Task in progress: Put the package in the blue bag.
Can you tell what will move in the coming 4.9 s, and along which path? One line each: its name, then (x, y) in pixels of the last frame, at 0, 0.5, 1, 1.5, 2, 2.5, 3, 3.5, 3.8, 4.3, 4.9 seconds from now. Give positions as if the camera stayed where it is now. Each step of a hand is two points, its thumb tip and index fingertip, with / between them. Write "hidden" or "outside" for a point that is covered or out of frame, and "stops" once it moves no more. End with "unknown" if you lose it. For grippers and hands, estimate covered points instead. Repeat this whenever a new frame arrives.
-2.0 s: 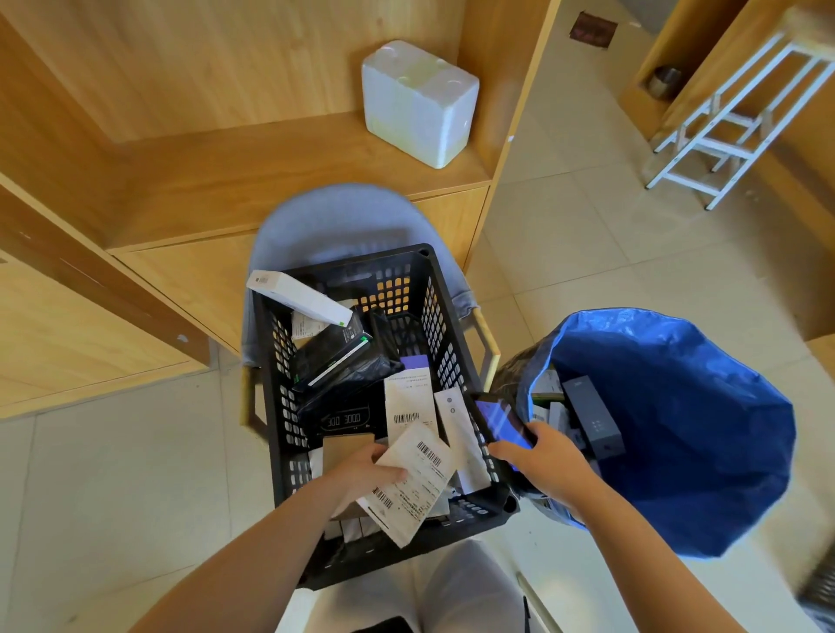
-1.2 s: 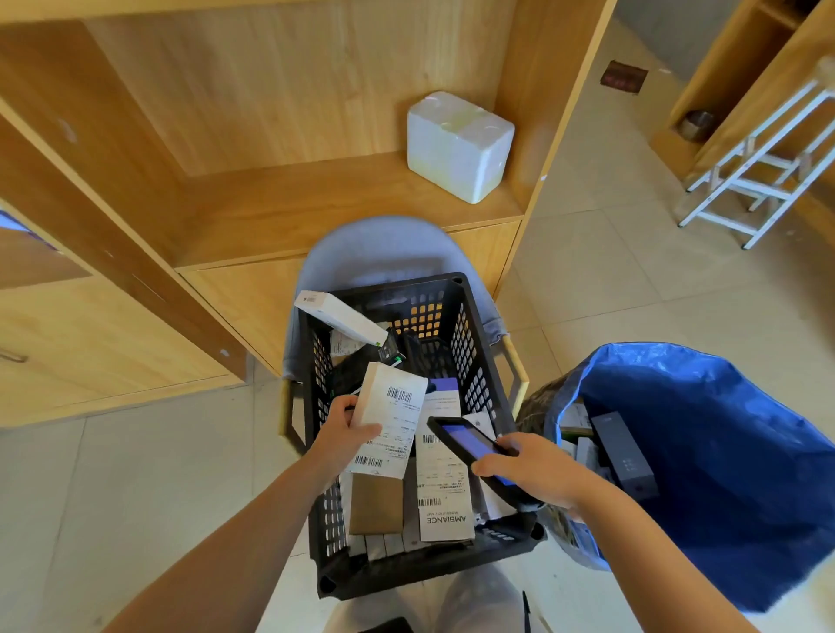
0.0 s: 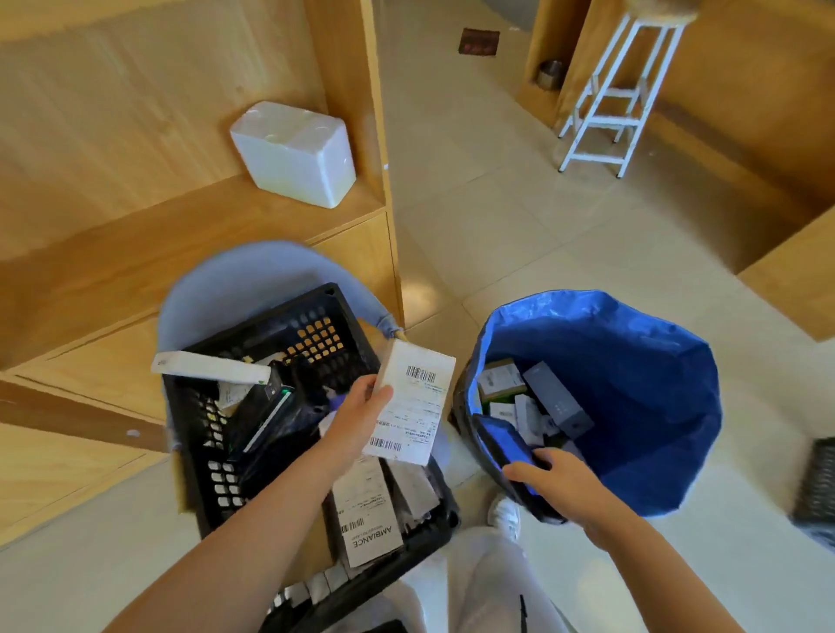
black handheld scanner: (511, 456) (655, 425) (588, 397) (559, 396) (583, 383) (575, 367) (437, 405) (357, 435) (357, 432) (368, 433) (363, 441)
small white box with barcode label: (410, 402) (537, 392) (511, 398) (504, 405) (500, 397) (500, 397) (500, 397) hidden hidden hidden hidden
left hand: (389, 386)/(389, 378) (528, 383)/(530, 383) (503, 392)/(499, 391) (496, 398)/(491, 394) (514, 381)/(508, 370) (497, 359)/(495, 343) (341, 423)/(339, 397) (289, 455)/(269, 421) (305, 447)/(270, 417) (309, 445)/(282, 426) (259, 421)/(257, 425)
right hand: (503, 470)/(519, 477) (645, 427)/(656, 438) (580, 401)/(586, 407) (551, 395)/(553, 402) (575, 383)/(585, 392) (567, 376)/(578, 379) (424, 421)/(449, 422) (342, 449)/(370, 439) (339, 448)/(367, 438) (354, 450)/(378, 439) (349, 457)/(371, 444)

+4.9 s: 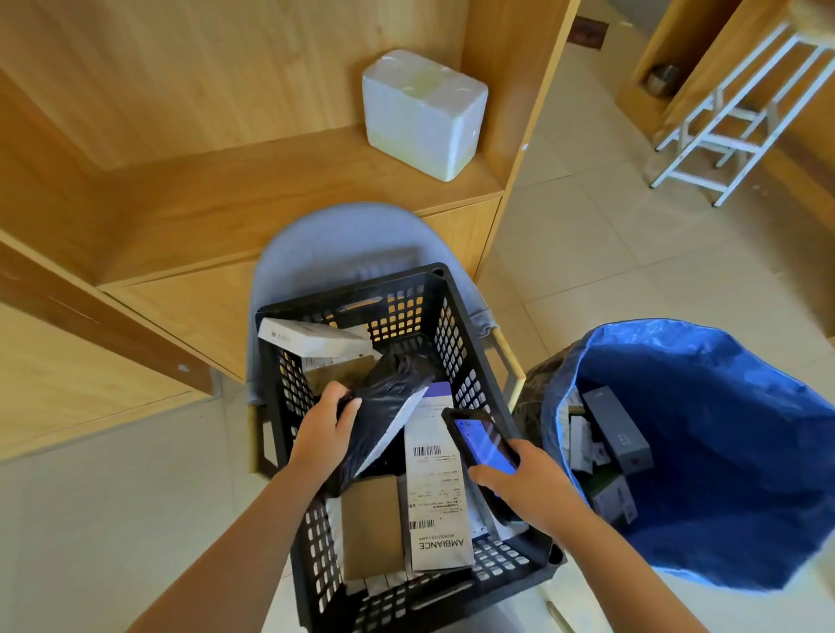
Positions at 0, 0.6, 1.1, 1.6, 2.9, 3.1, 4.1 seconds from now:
black handheld scanner: (484, 453) (495, 460) (485, 473) (434, 509) (453, 527) (488, 511) (815, 494)
black plastic mailer with white label: (376, 418) (385, 429) (354, 415) (331, 403) (314, 392) (346, 391) (633, 435)
left hand: (356, 399)/(353, 403) (384, 470)/(350, 415) (353, 420)/(331, 402) (324, 406)/(300, 387) (310, 397)/(277, 382) (329, 389)/(315, 375) (647, 401)/(612, 405)
right hand: (469, 467)/(492, 458) (480, 476)/(504, 471) (474, 489)/(497, 475) (427, 541)/(470, 515) (449, 569)/(468, 526) (478, 547)/(496, 513) (804, 496)/(813, 507)

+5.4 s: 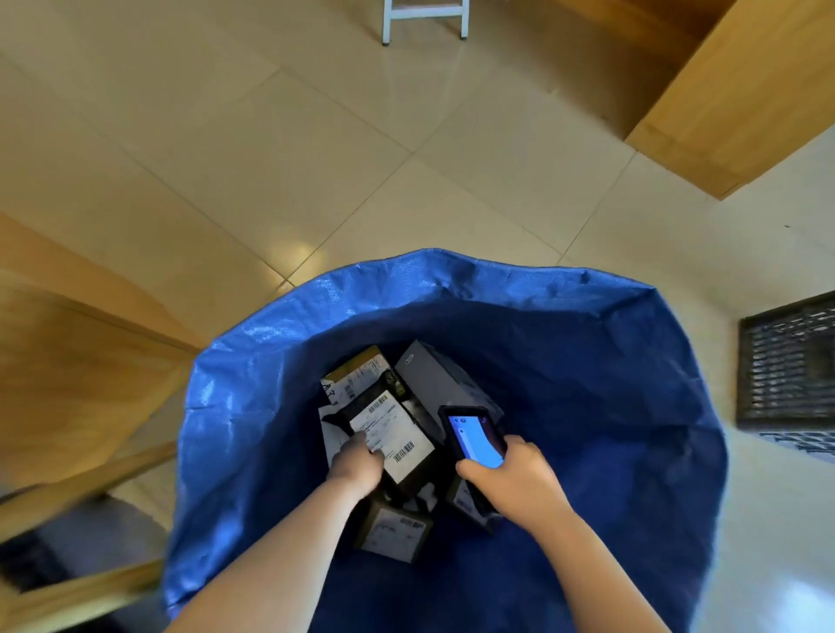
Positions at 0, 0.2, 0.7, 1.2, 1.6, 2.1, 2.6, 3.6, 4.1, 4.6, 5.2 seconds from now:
black handheld scanner: (475, 445) (489, 461) outside hidden hidden hidden hidden hidden hidden outside (559, 489)
flat white box with shipping label: outside outside outside outside outside outside outside outside hidden outside (439, 517)
left hand: (377, 449)/(376, 437) (365, 460)/(358, 431) (89, 609)/(103, 508) outside outside outside outside unknown
right hand: (461, 464)/(490, 456) (470, 489)/(511, 474) outside unknown

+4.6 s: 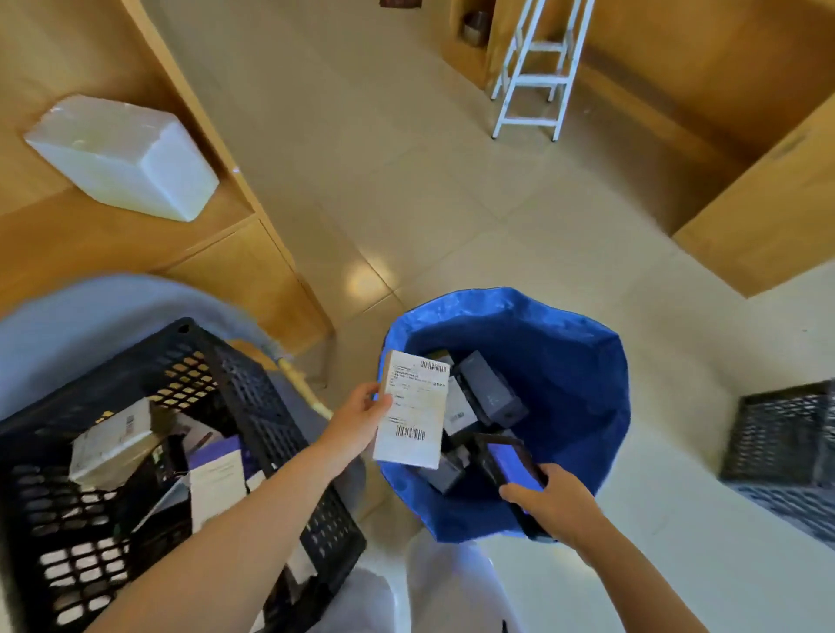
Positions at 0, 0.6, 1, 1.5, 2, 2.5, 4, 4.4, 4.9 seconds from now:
black handheld scanner: (514, 472) (550, 419) (545, 424) (560, 439) (504, 436) (301, 497) (274, 558) (268, 561) (273, 565)
flat white box with shipping label: (412, 409) (481, 441) (493, 467) stops
long white and purple Ambiance box: (219, 496) (219, 496) (219, 496) (219, 496) (219, 496) (219, 496) (264, 522) (252, 530) (258, 526)
left hand: (390, 395)/(388, 393) (475, 433)/(475, 424) (475, 469)/(486, 457) (480, 448)/(486, 430) (423, 419)/(429, 397) (204, 543)/(207, 506) (255, 547)/(236, 531) (242, 544)/(212, 543) (250, 538)/(235, 538)
right hand: (498, 491)/(523, 483) (540, 428)/(563, 427) (535, 432)/(558, 432) (550, 447)/(575, 443) (496, 458)/(523, 441) (281, 534)/(325, 505) (250, 597)/(292, 559) (244, 601)/(285, 564) (252, 600)/(287, 563)

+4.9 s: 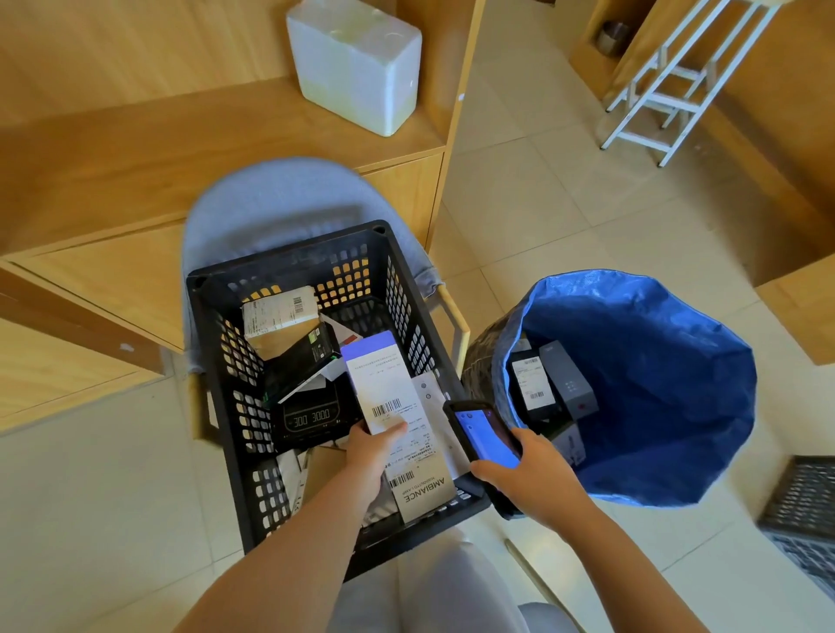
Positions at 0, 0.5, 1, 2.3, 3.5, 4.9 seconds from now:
black handheld scanner: (485, 442) (474, 422) (383, 409) (583, 417) (616, 395) (590, 363)
long white and purple Ambiance box: (397, 426) (398, 406) (301, 349) (501, 302) (518, 389) (535, 364)
left hand: (409, 429)/(382, 428) (404, 418)/(363, 396) (309, 365)/(252, 334) (502, 299)/(478, 278) (522, 379)/(502, 389) (449, 367)/(435, 342)
right hand: (470, 464)/(492, 445) (463, 447)/(483, 431) (371, 436)/(398, 417) (567, 439)/(591, 440) (609, 400)/(617, 405) (584, 386)/(592, 381)

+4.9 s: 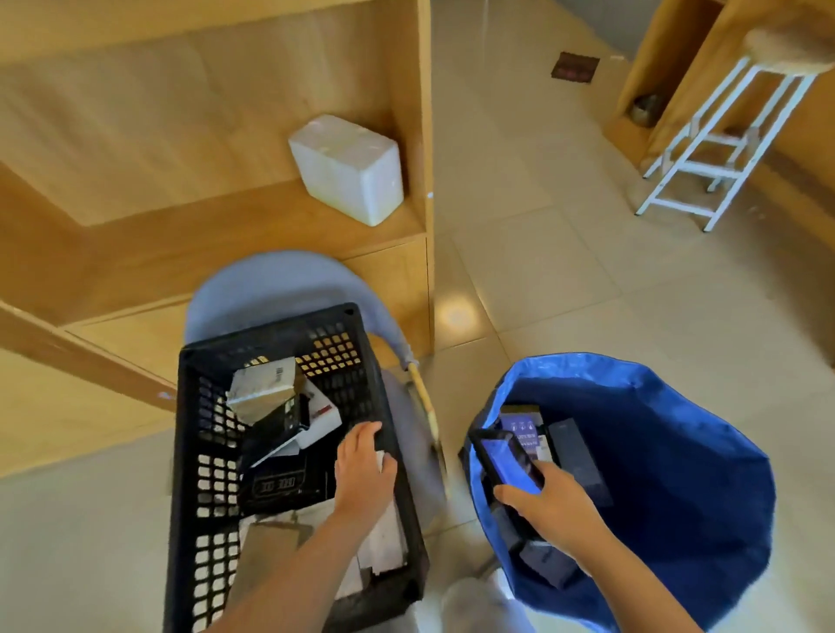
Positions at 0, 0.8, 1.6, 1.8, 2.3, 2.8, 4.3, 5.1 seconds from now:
black handheld scanner: (509, 467) (448, 490) (449, 493) (443, 493) (452, 497) (437, 490) (415, 507) (699, 570)
slim white box with red mark: (385, 525) (389, 506) (346, 493) (366, 521) (369, 531) (339, 517) (310, 397) (526, 461)
left hand: (386, 453)/(378, 425) (394, 517)/(349, 479) (349, 522)/(316, 494) (357, 525)/(347, 512) (362, 534)/(335, 519) (329, 518)/(309, 516) (289, 413)/(281, 409) (562, 450)/(542, 460)
right hand: (496, 492)/(512, 487) (434, 512)/(457, 497) (433, 510)/(457, 495) (427, 512)/(454, 497) (439, 517)/(461, 502) (422, 516)/(445, 499) (402, 534)/(424, 513) (686, 577)/(703, 588)

